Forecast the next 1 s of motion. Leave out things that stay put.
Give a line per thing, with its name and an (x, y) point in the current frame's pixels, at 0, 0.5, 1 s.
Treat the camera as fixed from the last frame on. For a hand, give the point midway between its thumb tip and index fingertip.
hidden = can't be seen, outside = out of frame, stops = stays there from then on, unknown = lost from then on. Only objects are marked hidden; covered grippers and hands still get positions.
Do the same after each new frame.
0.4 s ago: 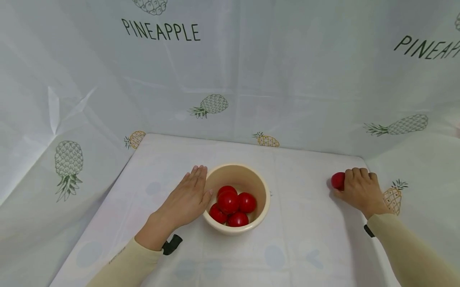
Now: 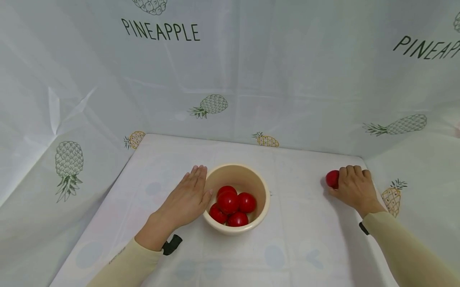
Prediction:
red ball: (333, 179) (323, 176) (297, 166)
right hand: (343, 184) (332, 180) (307, 168)

